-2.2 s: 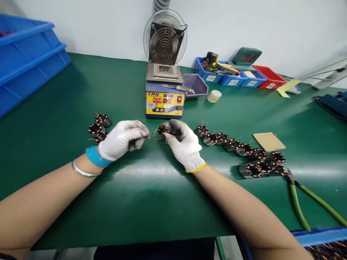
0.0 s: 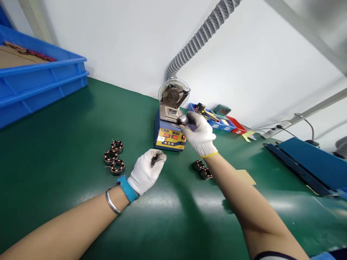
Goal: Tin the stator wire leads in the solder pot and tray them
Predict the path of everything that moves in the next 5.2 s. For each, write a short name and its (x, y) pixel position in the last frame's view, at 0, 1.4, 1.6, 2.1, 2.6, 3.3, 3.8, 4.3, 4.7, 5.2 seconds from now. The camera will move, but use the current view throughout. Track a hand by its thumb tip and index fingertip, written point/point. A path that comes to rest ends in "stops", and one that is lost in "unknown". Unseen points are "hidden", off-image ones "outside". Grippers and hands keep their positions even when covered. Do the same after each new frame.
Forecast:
copper-wound stator: (183, 121) (166, 127) (154, 144) (175, 131) (183, 109) (183, 109) (184, 108) (206, 151) (230, 197) (230, 196)
copper-wound stator: (117, 147) (117, 147) (117, 147) (117, 147) (117, 147) (117, 147) (117, 147) (117, 147) (117, 147) (139, 158)
left hand: (163, 158)/(163, 156) (167, 157)/(157, 141) (161, 155)/(156, 143) (168, 161)/(159, 144) (168, 164)/(161, 148) (167, 164)/(162, 149) (167, 164)/(162, 148) (167, 164)/(162, 148) (168, 166)/(161, 148) (135, 149)/(121, 140)
right hand: (182, 126)/(185, 113) (165, 126)/(169, 118) (155, 144)/(158, 136) (173, 131)/(174, 127) (182, 110)/(184, 105) stops

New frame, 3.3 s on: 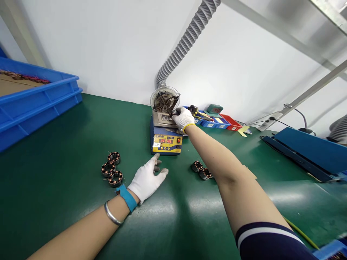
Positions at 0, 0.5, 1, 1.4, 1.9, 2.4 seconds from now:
copper-wound stator: (175, 113) (176, 113) (202, 152) (230, 195) stops
copper-wound stator: (114, 157) (114, 157) (114, 157) (114, 157) (136, 166) (156, 174)
left hand: (165, 169)/(159, 155) (165, 169)/(159, 154) (165, 169)/(159, 154) (166, 171)/(158, 154) (132, 158)/(118, 151) (164, 186)/(158, 163)

